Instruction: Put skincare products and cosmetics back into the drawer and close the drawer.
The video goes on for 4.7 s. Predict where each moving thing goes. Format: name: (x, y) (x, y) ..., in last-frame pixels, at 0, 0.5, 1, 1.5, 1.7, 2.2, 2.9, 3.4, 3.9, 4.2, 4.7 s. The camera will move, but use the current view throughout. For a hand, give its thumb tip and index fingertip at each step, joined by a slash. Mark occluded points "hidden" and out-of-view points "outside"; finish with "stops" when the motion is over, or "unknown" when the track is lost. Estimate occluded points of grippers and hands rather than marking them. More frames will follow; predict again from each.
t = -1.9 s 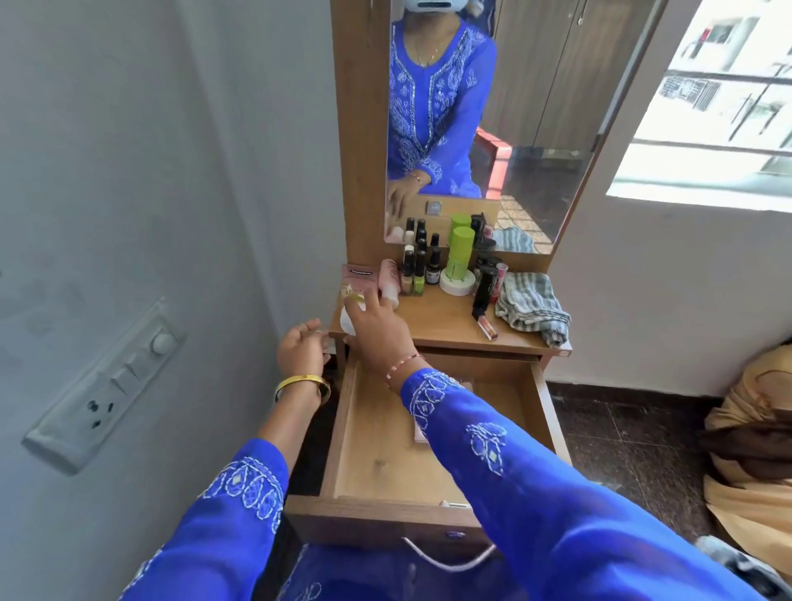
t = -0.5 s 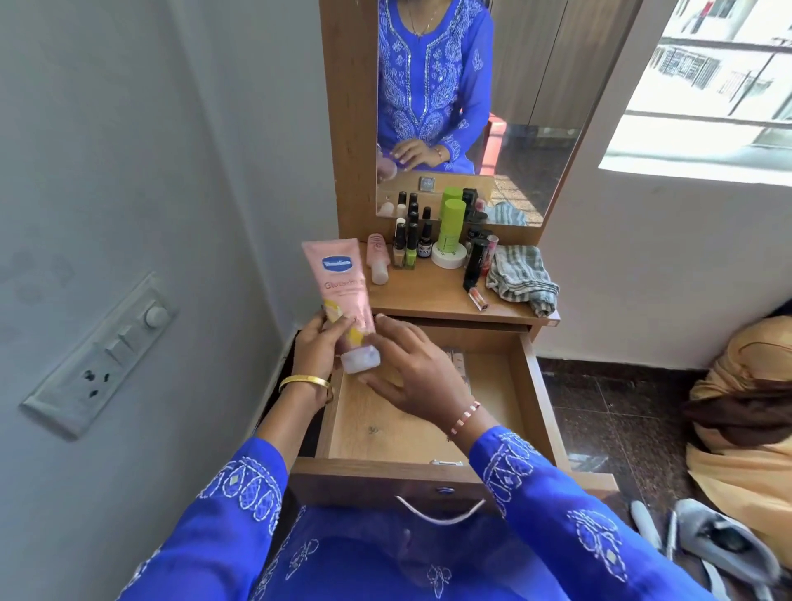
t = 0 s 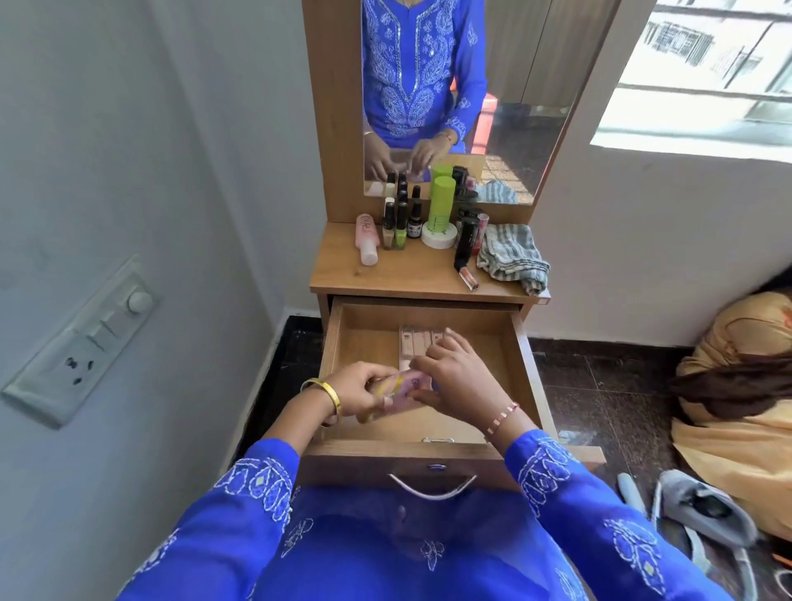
pink Vaseline lotion tube: (398, 390) (400, 423) stops
small pink bottle with white cap: (366, 238) (366, 238) (366, 238) (366, 238) (366, 238) (369, 242) (393, 322) (438, 395) (486, 431) stops
left hand: (393, 402)/(401, 371) (372, 409)/(387, 396) (373, 407)/(382, 399) (374, 339)/(385, 336) (355, 290)/(364, 286) (347, 280)/(357, 277) (400, 329)/(386, 312) (440, 383)/(428, 365) (422, 391)/(426, 386) stops
right hand: (414, 392)/(414, 365) (425, 406)/(423, 399) (435, 401)/(427, 397) (415, 347)/(413, 352) (384, 283)/(377, 264) (374, 272)/(367, 258) (428, 350)/(403, 308) (442, 407)/(438, 381) (489, 431)/(482, 415) (488, 426)/(477, 415) (468, 425)/(462, 422)

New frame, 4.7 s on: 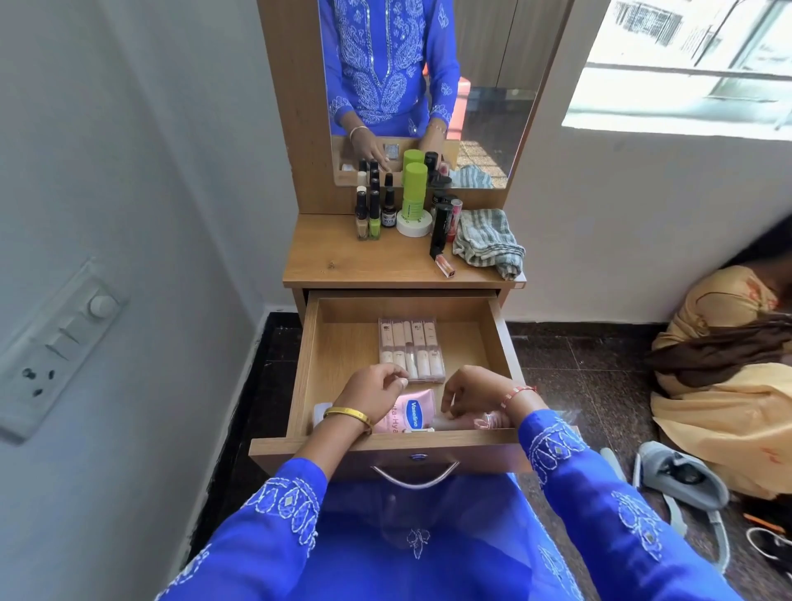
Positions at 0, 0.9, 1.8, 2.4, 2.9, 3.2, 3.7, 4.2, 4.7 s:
beige nail polish with black cap: (361, 221) (361, 221) (360, 229) (332, 311) (326, 321) stops
green nail polish with black cap: (374, 221) (374, 221) (375, 231) (354, 318) (342, 322) stops
left hand: (402, 377)/(408, 373) (351, 211)/(350, 196) (360, 215)/(360, 202) (334, 300)/(334, 288) (322, 305)/(325, 294) (316, 318)/(319, 314) (318, 303)/(321, 291) (332, 274)/(339, 263) (346, 199)/(354, 193)
right hand: (449, 412)/(444, 409) (385, 202)/(379, 182) (382, 205)/(378, 200) (361, 297)/(354, 290) (348, 304)/(344, 299) (349, 305)/(342, 301) (346, 307)/(338, 300) (360, 284)/(353, 280) (392, 176)/(383, 172)

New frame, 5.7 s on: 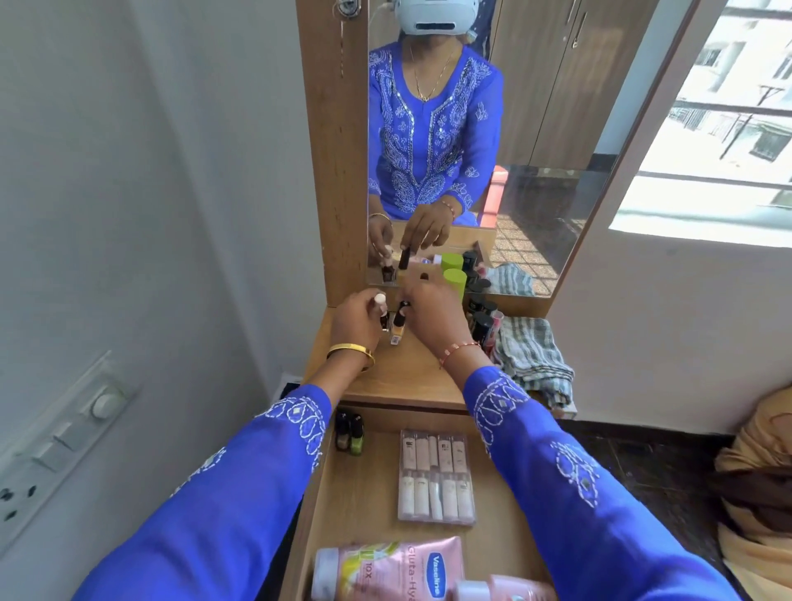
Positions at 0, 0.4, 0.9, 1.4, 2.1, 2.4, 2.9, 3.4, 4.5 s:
dark nail polish with white cap: (382, 312) (358, 365) (321, 442) (311, 448) (315, 448) (316, 448) (317, 449) (318, 450) (355, 478)
orange nail polish with black cap: (398, 325) (384, 397) (384, 444) (368, 441) (364, 448) (365, 446) (368, 443) (370, 438) (370, 425)
left hand: (376, 305)/(382, 297) (348, 360)/(351, 342) (314, 438)/(311, 418) (306, 442)/(306, 423) (316, 443)/(312, 423) (315, 444)/(313, 423) (317, 444)/(315, 424) (316, 444)/(317, 427) (348, 459)/(346, 440)
right hand: (412, 303)/(402, 297) (403, 379)/(394, 367) (394, 430)/(382, 421) (381, 427)/(369, 416) (374, 471)/(371, 454) (376, 460)/(367, 452) (373, 430)/(378, 416) (385, 442)/(378, 428) (354, 483)/(358, 470)

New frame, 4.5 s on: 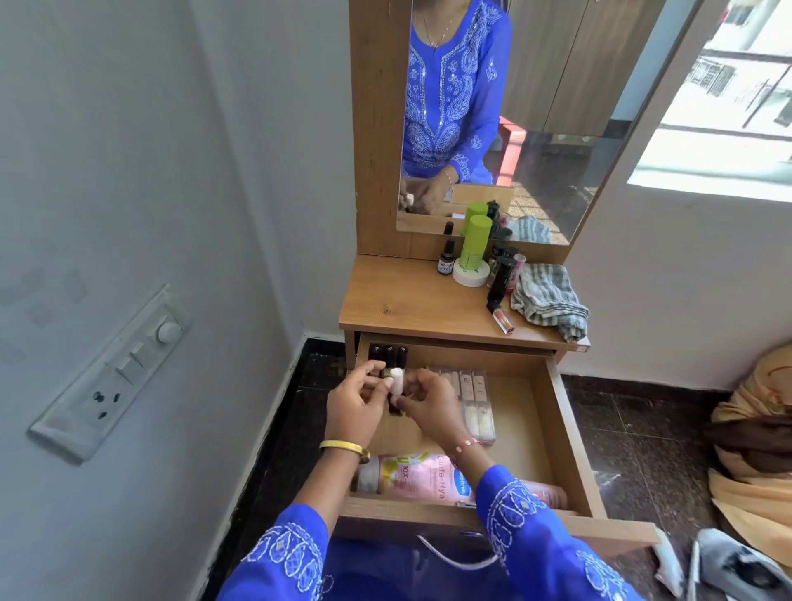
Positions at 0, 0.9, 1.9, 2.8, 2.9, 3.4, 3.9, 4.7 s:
dark nail polish with white cap: (396, 389) (374, 382) stops
small glass bottle with grey and black cap: hidden hidden hidden hidden hidden hidden (502, 216) (466, 244)
left hand: (386, 379)/(383, 364) (332, 368)/(344, 361) (413, 265)/(423, 264) (500, 262)/(495, 248) (500, 263)/(495, 251) (494, 263)/(493, 250) (507, 227)/(500, 213) (476, 244)/(473, 240)
right hand: (391, 400)/(395, 388) (378, 383)/(380, 377) (446, 254)/(441, 252) (510, 246)/(514, 241) (511, 245)/(514, 241) (515, 238)/(519, 236) (505, 192)/(519, 197) (496, 254)/(506, 247)

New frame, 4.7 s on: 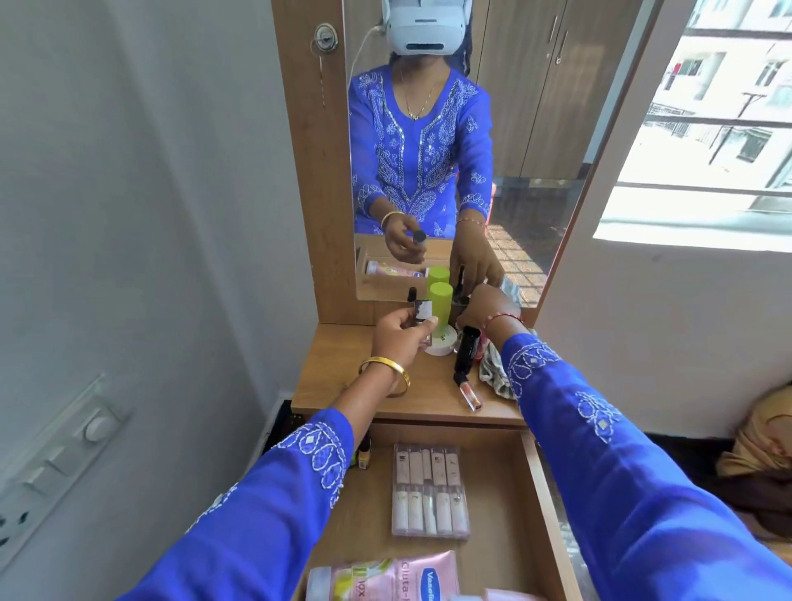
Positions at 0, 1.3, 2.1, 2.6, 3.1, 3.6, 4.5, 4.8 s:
small glass bottle with grey and black cap: (423, 317) (364, 419) (309, 473) (325, 474) (373, 470) (357, 479) hidden hidden
pinkish clear nail polish with dark cap: hidden (409, 404) (346, 475) stops
left hand: (432, 318)/(431, 313) (378, 418)/(370, 397) (320, 477)/(305, 448) (329, 483)/(319, 445) (305, 472)/(311, 453) (310, 476)/(319, 457) (430, 344)/(440, 335) (415, 347)/(428, 337)
right hand: (460, 323)/(470, 313) (420, 388)/(419, 380) (351, 473)/(346, 456) (342, 478)/(324, 451) (383, 470)/(377, 455) (367, 475)/(361, 455) (478, 310)/(479, 306) (460, 312)/(462, 308)

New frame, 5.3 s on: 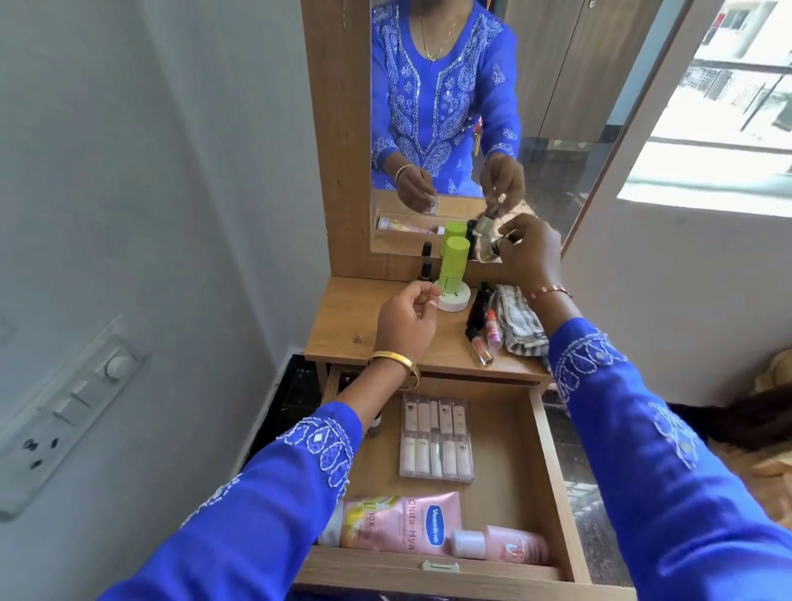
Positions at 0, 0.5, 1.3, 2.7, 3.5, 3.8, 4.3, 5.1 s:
small glass bottle with glossy black cap: (491, 248) (444, 284) (412, 312) (428, 435) (425, 435) (414, 418) (390, 409) hidden
black cosmetic tube: (478, 310) (478, 310) (475, 291) (513, 410) (514, 409) (514, 409) (514, 409) hidden
left hand: (429, 299)/(439, 290) (446, 291)/(444, 262) (423, 317)/(410, 292) (436, 445)/(425, 413) (427, 450)/(419, 416) (332, 421)/(338, 406) (334, 418)/(340, 405) (383, 407)/(393, 396)
right hand: (508, 242)/(502, 234) (450, 256)/(454, 265) (489, 281)/(495, 270) (523, 411)/(524, 397) (429, 443)/(431, 424) (421, 425)/(421, 407) (401, 417)/(391, 400) (473, 358)/(473, 348)

